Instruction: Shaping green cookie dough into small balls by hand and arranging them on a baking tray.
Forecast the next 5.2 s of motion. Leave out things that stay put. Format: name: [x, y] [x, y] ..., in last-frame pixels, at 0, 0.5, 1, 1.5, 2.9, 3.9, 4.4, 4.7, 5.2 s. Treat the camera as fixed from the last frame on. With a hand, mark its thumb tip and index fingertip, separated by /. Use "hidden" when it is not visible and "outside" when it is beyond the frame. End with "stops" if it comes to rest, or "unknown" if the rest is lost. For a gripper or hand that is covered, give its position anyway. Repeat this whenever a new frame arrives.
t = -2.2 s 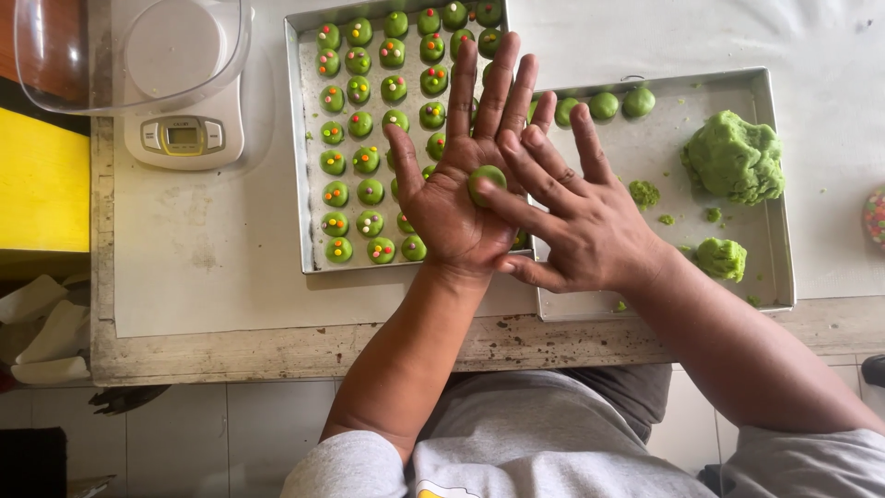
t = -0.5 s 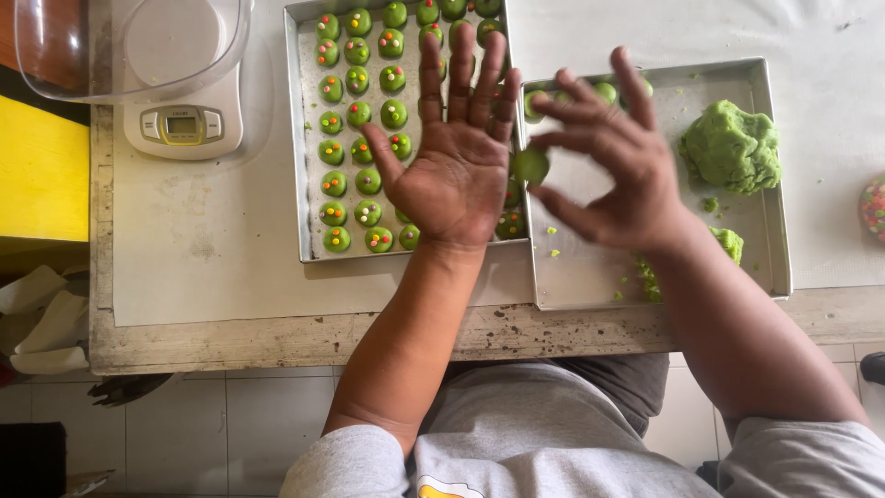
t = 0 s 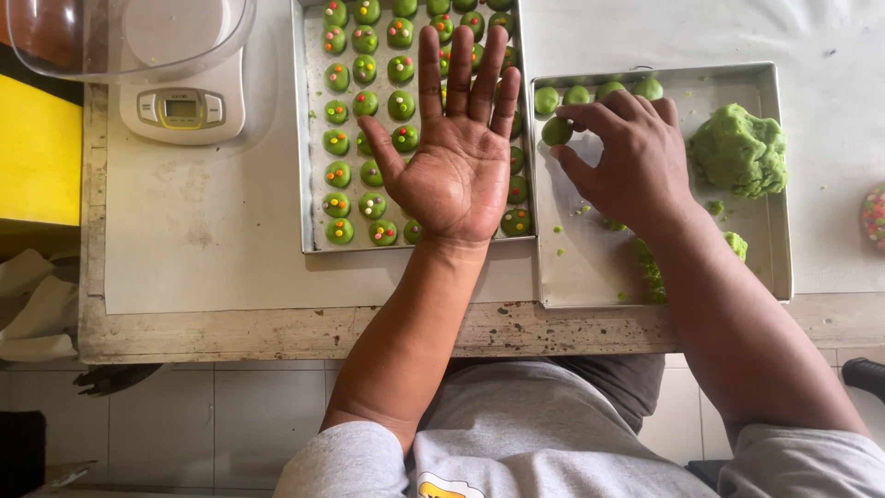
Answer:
green dough ball: [649, 181] [649, 181] [649, 181] hidden [580, 194] hidden hidden hidden hidden
left hand: [359, 116]/[430, 33] [359, 116]/[430, 35] [362, 112]/[429, 36] [366, 116]/[439, 41] [546, 125]/[625, 111] [544, 230]/[497, 163] [564, 183]/[612, 90] [511, 119]/[598, 58] [518, 200]/[522, 125]
right hand: [559, 144]/[562, 114] [548, 151]/[558, 108] [664, 153]/[631, 119] [616, 228]/[617, 187] [599, 189]/[569, 163] [565, 178]/[544, 76] [536, 239]/[475, 152] [507, 220]/[471, 140] [505, 200]/[477, 99]

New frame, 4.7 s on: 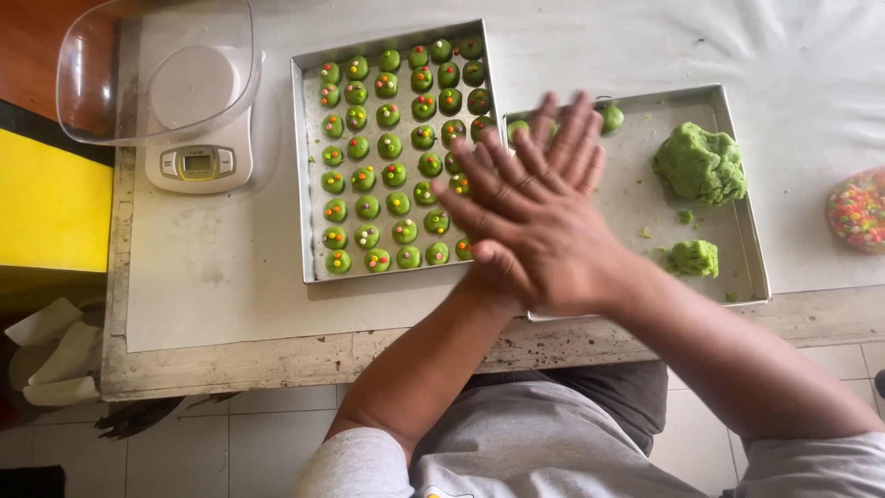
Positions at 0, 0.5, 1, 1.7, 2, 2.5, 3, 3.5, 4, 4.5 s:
green dough ball: hidden hidden hidden hidden [478, 203] [476, 196] [474, 190] [473, 191] [464, 186] [462, 180]
left hand: [478, 149]/[551, 92] [487, 217]/[488, 153] [504, 164]/[579, 118] [444, 140]/[502, 89] [413, 145]/[472, 89] [406, 156]/[474, 94] [386, 156]/[447, 90] [381, 161]/[441, 91] [375, 158]/[431, 87] [374, 155]/[426, 80]
right hand: [478, 235]/[442, 168] [474, 217]/[444, 133] [487, 228]/[442, 149] [495, 255]/[457, 194] [519, 262]/[476, 222] [505, 240]/[469, 209] [508, 240]/[470, 200] [505, 237]/[473, 181] [498, 240]/[474, 177] [493, 239]/[468, 173]

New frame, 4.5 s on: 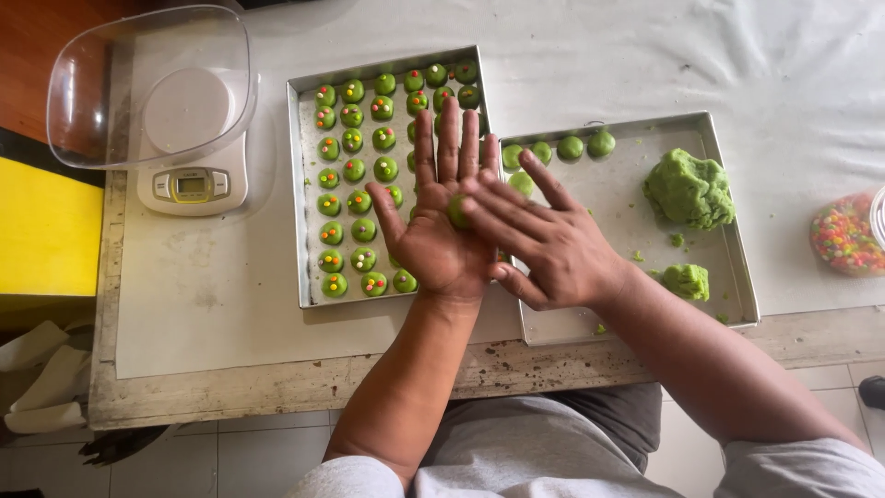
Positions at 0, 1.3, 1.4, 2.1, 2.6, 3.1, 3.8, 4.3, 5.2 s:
green dough ball: [460, 212] [473, 253] [479, 250] [555, 185] stops
small lump of green dough: [686, 281] [686, 281] [686, 281] hidden hidden hidden [687, 285] [625, 257] [625, 298]
left hand: [374, 185]/[426, 114] [380, 175]/[448, 112] [373, 173]/[441, 110] [341, 183]/[392, 115] [339, 182]/[393, 115] [352, 185]/[415, 124] [386, 178]/[451, 128] [634, 301]/[639, 237] [656, 313]/[642, 273]
right hand: [491, 271]/[468, 206] [482, 266]/[470, 235] [483, 260]/[478, 227] [558, 198]/[562, 171] [548, 234]/[551, 185] [631, 300]/[622, 295] [668, 302]/[672, 265] [637, 276]/[631, 231] [662, 264]/[664, 241]

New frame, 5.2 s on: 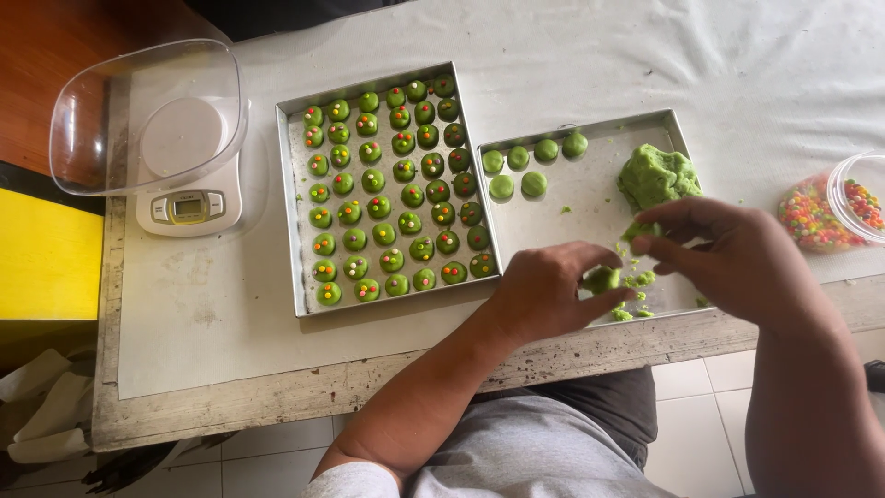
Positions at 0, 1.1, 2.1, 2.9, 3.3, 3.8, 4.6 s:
small piece of green dough: [640, 232] [606, 219] [598, 194] hidden hidden hidden [483, 216]
left hand: [632, 293]/[618, 257] [595, 231]/[592, 211] [587, 210]/[581, 204] [409, 176]/[460, 127] [422, 179]/[487, 124] [403, 190]/[467, 130] [397, 189]/[442, 128]
right hand: [635, 247]/[636, 226] [604, 243]/[608, 211] [607, 214]/[590, 185] [482, 259]/[446, 213] [496, 253]/[459, 209] [510, 242]/[471, 207] [510, 245]/[470, 209]

